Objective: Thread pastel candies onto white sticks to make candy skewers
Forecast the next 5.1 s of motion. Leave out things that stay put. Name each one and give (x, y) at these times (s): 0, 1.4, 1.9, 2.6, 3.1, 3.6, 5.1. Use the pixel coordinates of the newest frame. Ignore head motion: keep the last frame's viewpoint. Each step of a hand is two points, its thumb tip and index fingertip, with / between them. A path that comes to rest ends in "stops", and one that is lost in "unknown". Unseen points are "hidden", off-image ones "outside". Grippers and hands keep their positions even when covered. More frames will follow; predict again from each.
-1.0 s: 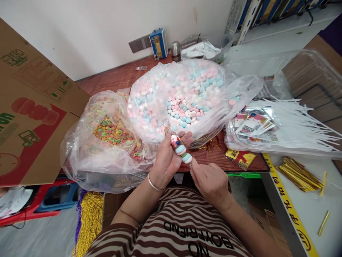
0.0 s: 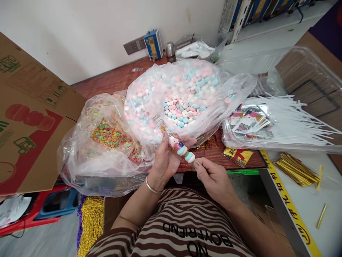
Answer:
pastel candy skewer on a white stick: (184, 152) (181, 148) (186, 145) (187, 142) (185, 143) (186, 142) (176, 145)
clear printed candy wrapper: (166, 132) (165, 131) (175, 127) (176, 125) (172, 125) (175, 124) (161, 132)
left hand: (169, 128)/(178, 138) (178, 131)/(175, 123) (187, 141)/(187, 131) (181, 141)/(172, 130) (177, 142)/(180, 138) (180, 144)/(182, 146) (159, 114)/(162, 121)
right hand: (194, 163)/(192, 171) (191, 161)/(187, 167) (192, 159)/(190, 161) (193, 155)/(191, 159) (190, 157)/(188, 151) (189, 155)/(189, 152) (186, 156)/(182, 150)

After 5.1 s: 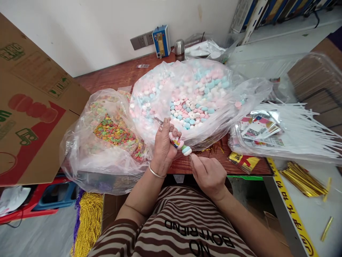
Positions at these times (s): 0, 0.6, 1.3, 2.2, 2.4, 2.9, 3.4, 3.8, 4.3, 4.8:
pastel candy skewer on a white stick: (183, 147) (185, 148) (183, 142) (185, 142) (184, 143) (186, 142) (187, 140) (189, 143) (184, 140) (185, 142)
clear printed candy wrapper: (168, 133) (175, 129) (173, 124) (171, 124) (173, 127) (176, 125) (175, 124) (175, 127) (170, 126) (173, 125)
left hand: (168, 114)/(170, 121) (177, 120)/(186, 121) (175, 120)/(183, 123) (174, 117)/(177, 117) (167, 117)/(175, 120) (184, 119)/(185, 128) (175, 119)/(181, 118) (194, 129)/(194, 131) (175, 116)/(176, 117) (187, 122)/(191, 124)
right hand: (192, 159)/(190, 153) (190, 156)/(188, 164) (193, 155)/(189, 163) (193, 156)/(190, 157) (195, 156)/(192, 163) (192, 160)/(189, 155) (198, 154)/(193, 155) (195, 150)/(190, 154) (195, 157)/(191, 151) (194, 152)/(193, 159)

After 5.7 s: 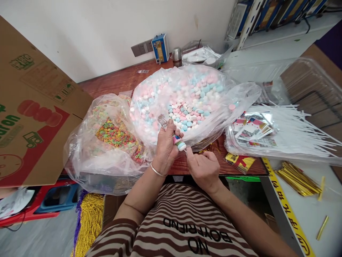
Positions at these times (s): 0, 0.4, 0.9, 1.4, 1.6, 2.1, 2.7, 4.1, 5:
pastel candy skewer on a white stick: (180, 143) (181, 141) (188, 134) (186, 136) (189, 136) (182, 142) (185, 137) (186, 135) (192, 134)
clear printed candy wrapper: (168, 128) (172, 126) (181, 121) (177, 120) (178, 119) (169, 123) (176, 123) (188, 118) (195, 118)
left hand: (175, 116)/(173, 127) (180, 120)/(178, 129) (183, 138)/(178, 130) (181, 138)/(183, 137) (186, 143)/(188, 142) (173, 122)/(174, 119) (190, 130)/(194, 129) (189, 136)/(189, 135) (193, 137)/(193, 133)
right hand: (189, 155)/(184, 148) (187, 152)/(182, 159) (193, 148)/(189, 153) (191, 151)/(187, 155) (191, 149)/(188, 156) (189, 154)/(184, 154) (191, 150)/(188, 152) (192, 143)/(196, 141) (196, 141)/(195, 145)

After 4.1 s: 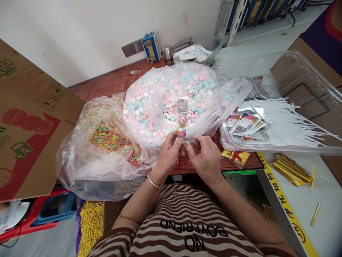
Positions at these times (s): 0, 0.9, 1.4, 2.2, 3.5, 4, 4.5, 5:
pastel candy skewer on a white stick: (181, 135) (187, 133) (182, 131) (194, 135) (182, 132) (172, 129) (167, 140) (172, 134)
clear printed candy wrapper: (182, 118) (189, 117) (179, 116) (201, 117) (188, 121) (163, 117) (156, 129) (163, 125)
left hand: (184, 136)/(184, 135) (188, 136)/(188, 133) (183, 131)/(184, 129) (193, 141)/(192, 130) (183, 136)/(180, 129) (163, 125)/(166, 125) (151, 116)/(159, 117) (166, 123)/(173, 123)
right hand: (188, 142)/(192, 140) (191, 140)/(190, 144) (186, 149)/(185, 140) (198, 139)/(194, 135) (187, 143)/(183, 139) (187, 149)/(185, 145) (179, 154)/(177, 158) (181, 144)/(179, 152)

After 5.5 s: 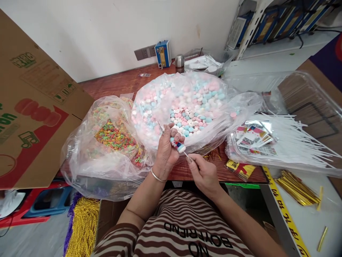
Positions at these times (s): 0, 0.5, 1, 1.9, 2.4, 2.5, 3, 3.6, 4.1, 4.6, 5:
pastel candy skewer on a white stick: (179, 146) (186, 141) (189, 137) (188, 142) (189, 141) (190, 141) (183, 146) (187, 136) (192, 137) stops
clear printed candy wrapper: (168, 134) (177, 132) (186, 125) (178, 134) (181, 131) (181, 131) (174, 135) (184, 124) (196, 126) (196, 124) (196, 127)
left hand: (169, 121)/(173, 126) (182, 133)/(178, 130) (186, 144)/(185, 139) (185, 151)/(189, 154) (187, 151)/(191, 153) (191, 152)/(194, 155) (174, 129)/(178, 127) (193, 143)/(193, 141) (195, 145)/(198, 142) (191, 145)/(191, 134) (190, 146)/(190, 135)
right hand: (189, 160)/(186, 161) (193, 154)/(191, 157) (191, 157)/(189, 150) (197, 155)/(195, 151) (194, 156)/(192, 156) (197, 154)/(194, 156) (190, 156)/(188, 156) (192, 154)/(187, 156) (195, 149)/(194, 143) (193, 149)/(192, 149) (194, 148)/(192, 143)

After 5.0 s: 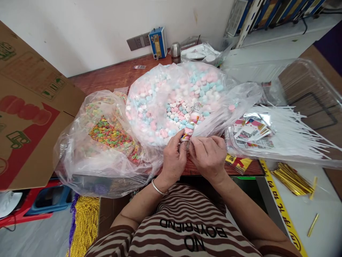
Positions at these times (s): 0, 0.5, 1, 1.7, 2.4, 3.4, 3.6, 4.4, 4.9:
pastel candy skewer on a white stick: (188, 133) (186, 136) (176, 129) (170, 143) (182, 140) (185, 138) (185, 137) (177, 139) (185, 130)
clear printed candy wrapper: (192, 121) (197, 125) (171, 119) (159, 131) (182, 128) (183, 123) (184, 123) (166, 126) (179, 119)
left hand: (186, 142)/(186, 130) (184, 141)/(183, 132) (181, 137)/(178, 136) (161, 120)/(168, 121) (192, 147)/(185, 126) (192, 144)/(187, 131) (192, 142)/(184, 125) (180, 129)/(176, 127) (182, 137)/(177, 135)
right hand: (190, 143)/(188, 139) (184, 147)/(183, 150) (184, 150)/(182, 158) (183, 153)/(180, 152) (190, 144)/(188, 147) (191, 144)/(188, 147) (193, 145)/(190, 148) (186, 155)/(184, 151) (192, 149)/(190, 145)

